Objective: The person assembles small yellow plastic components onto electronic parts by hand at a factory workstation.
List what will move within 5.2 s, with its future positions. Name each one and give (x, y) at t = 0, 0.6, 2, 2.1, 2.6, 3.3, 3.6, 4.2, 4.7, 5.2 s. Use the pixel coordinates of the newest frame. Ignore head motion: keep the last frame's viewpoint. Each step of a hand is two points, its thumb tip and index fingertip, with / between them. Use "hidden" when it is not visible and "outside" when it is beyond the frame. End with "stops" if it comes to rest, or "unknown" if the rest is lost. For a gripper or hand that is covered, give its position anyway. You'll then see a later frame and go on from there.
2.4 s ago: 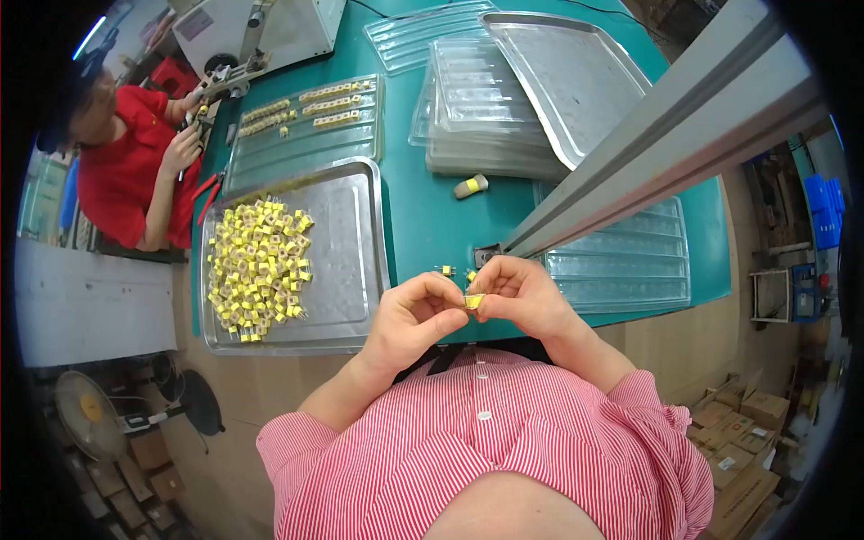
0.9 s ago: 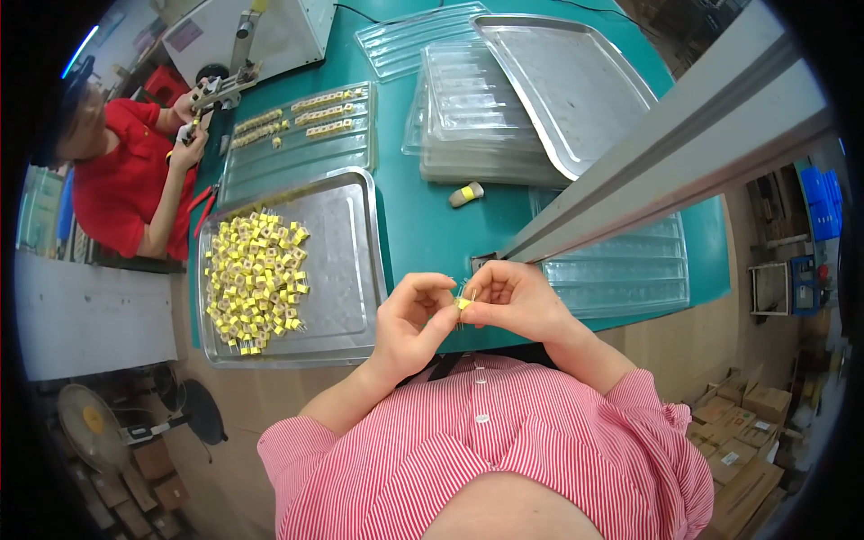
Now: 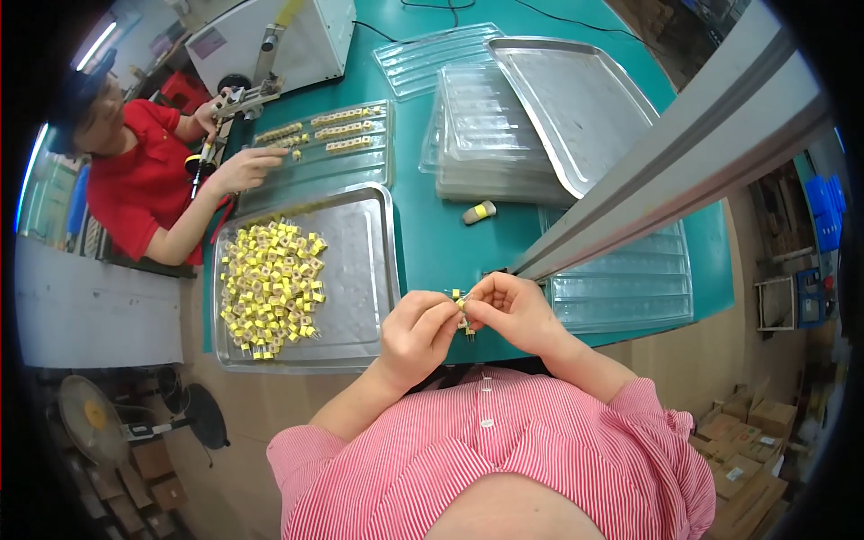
small yellow-taped component with wire pins: (460, 305) (309, 177) (287, 191) stops
small yellow-taped component with wire pins: hidden (447, 309) (452, 307) (455, 308) (477, 316) (474, 320) (474, 319) (472, 325) (475, 313) (473, 321)
left hand: (455, 310)/(452, 306) (300, 174)/(297, 176) (446, 318)/(445, 300) (448, 318)/(447, 300) (478, 333)/(470, 309) (468, 319)/(464, 304) (465, 324)/(466, 299) (464, 324)/(468, 301) (475, 325)/(465, 311) (466, 325)/(461, 321)
right hand: (469, 306)/(469, 305) (478, 314)/(466, 296) (481, 302)/(465, 294) (479, 300)/(461, 294) (483, 303)/(472, 296) (482, 315)/(476, 303) (484, 317)/(482, 302) (484, 324)/(481, 309) (485, 310)/(480, 290) (483, 320)/(477, 298)

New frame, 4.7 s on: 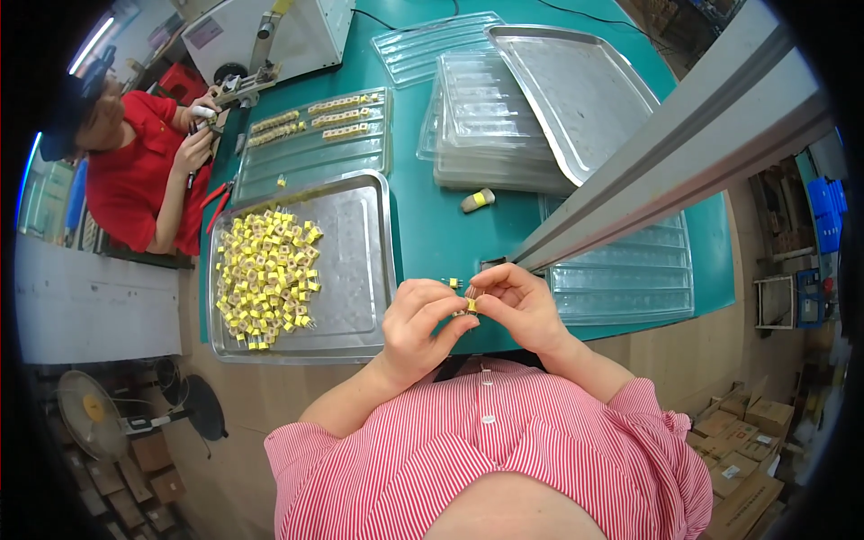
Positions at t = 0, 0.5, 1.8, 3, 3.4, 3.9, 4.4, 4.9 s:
left hand: (470, 317)/(461, 303) (462, 317)/(457, 313) (464, 325)/(458, 314) (471, 327)/(463, 310) (458, 312)/(454, 299) (454, 312)/(446, 299) stops
right hand: (481, 302)/(476, 282) (479, 312)/(473, 289) (479, 313)/(470, 282) (477, 304)/(470, 288) (471, 293)/(464, 281) (473, 298)/(465, 284) (474, 298)/(467, 287) (472, 313)/(466, 297)

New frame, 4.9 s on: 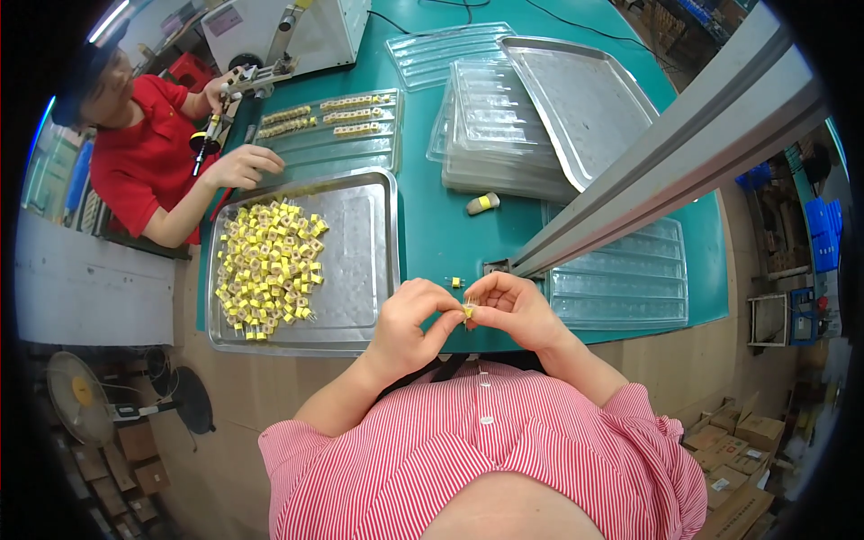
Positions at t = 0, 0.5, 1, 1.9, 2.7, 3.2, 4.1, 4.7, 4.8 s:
small yellow-taped component with wire pins: (467, 310) (468, 312) (471, 314) (474, 321) (473, 328) (473, 319) (471, 312) (471, 301) (472, 290)
left hand: (456, 313)/(454, 309) (462, 321)/(461, 312) (468, 323)/(462, 313) (459, 320)/(463, 319) (465, 325)/(462, 317) (461, 320)/(460, 312) (462, 312)/(460, 306) (463, 302)/(461, 295) (461, 297)/(457, 287)
right hand: (475, 310)/(469, 295) (475, 313)/(467, 298) (477, 317)/(469, 301) (479, 322)/(471, 307) (479, 326)/(474, 314) (480, 318)/(471, 300) (479, 311)/(473, 296) (477, 299)/(470, 287) (479, 290)/(472, 281)

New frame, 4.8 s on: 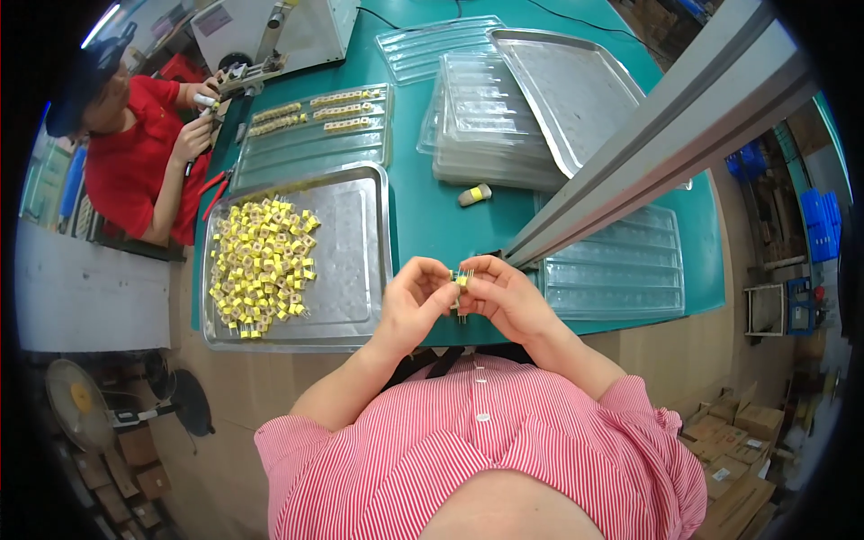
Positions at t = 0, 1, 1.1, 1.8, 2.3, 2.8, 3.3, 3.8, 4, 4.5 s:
small yellow-taped component with wire pins: (462, 281) (321, 157) (293, 152) (292, 169) (292, 169) (292, 169) hidden hidden hidden hidden
small yellow-taped component with wire pins: (448, 274) (448, 274) (448, 274) (448, 274) (456, 270) (473, 290) (475, 301) (476, 303) (476, 305) (478, 318)
left hand: (453, 289)/(448, 280) (311, 166)/(309, 165) (285, 155)/(282, 154) (411, 249)/(413, 234) (448, 282)/(454, 267) (460, 302)/(466, 277) (470, 309)/(466, 295) (463, 307)/(460, 291) (464, 310)/(462, 298) (468, 320)/(464, 305)
right hand: (471, 282)/(464, 273) (469, 292)/(464, 270) (470, 296)/(463, 278) (481, 294)/(473, 286) (484, 288)/(475, 276) (478, 289)/(469, 278) (481, 301)/(476, 282) (482, 307)/(479, 286) (482, 309)/(480, 287) (484, 324)/(482, 295)

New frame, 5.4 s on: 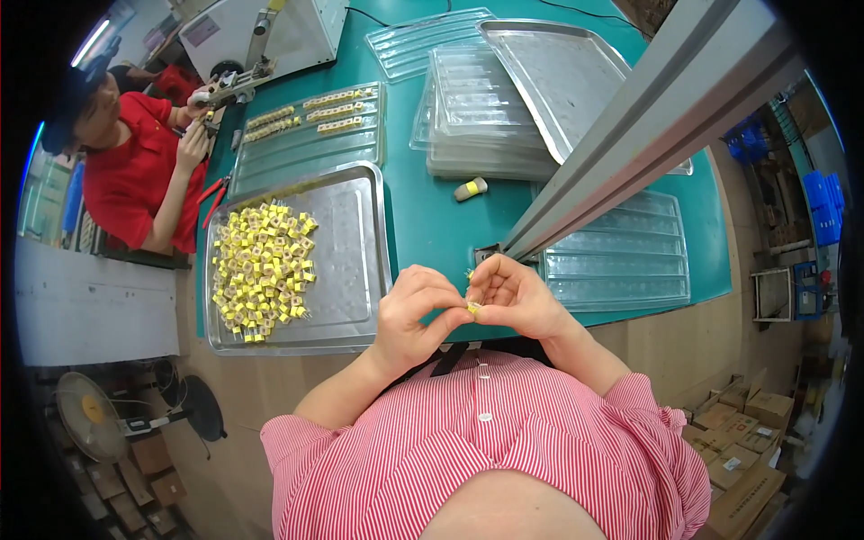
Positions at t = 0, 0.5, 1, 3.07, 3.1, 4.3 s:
right hand: (479, 314)/(474, 282) (475, 310)/(474, 278) (482, 322)/(474, 290) (479, 285)/(473, 276) (479, 285)/(472, 276) (477, 302)/(475, 285)

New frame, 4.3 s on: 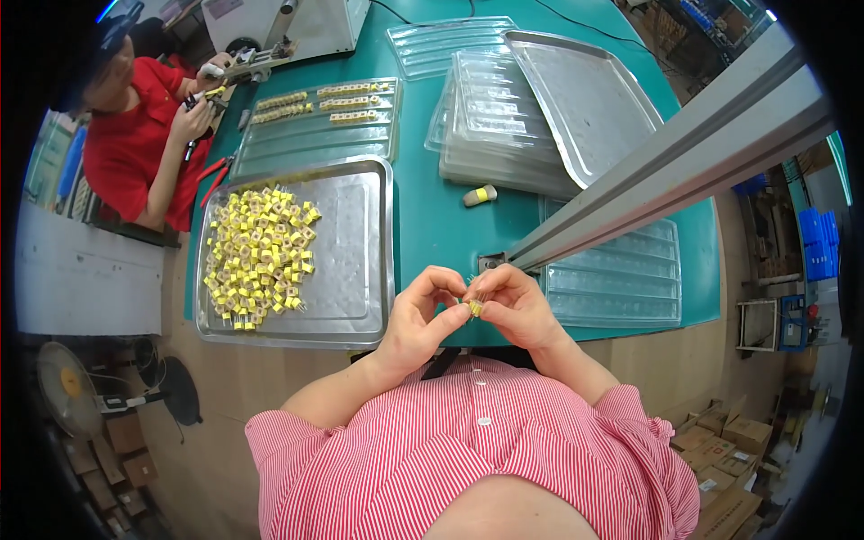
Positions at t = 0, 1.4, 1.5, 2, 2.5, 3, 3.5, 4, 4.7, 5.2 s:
right hand: (481, 307)/(480, 290) (477, 307)/(474, 289) (477, 306)/(474, 289) (479, 311)/(474, 292) (480, 310)/(474, 293) (478, 313)/(476, 295) (479, 314)/(473, 296) (482, 298)/(474, 284) (481, 302)/(475, 286) (476, 289)/(468, 277)

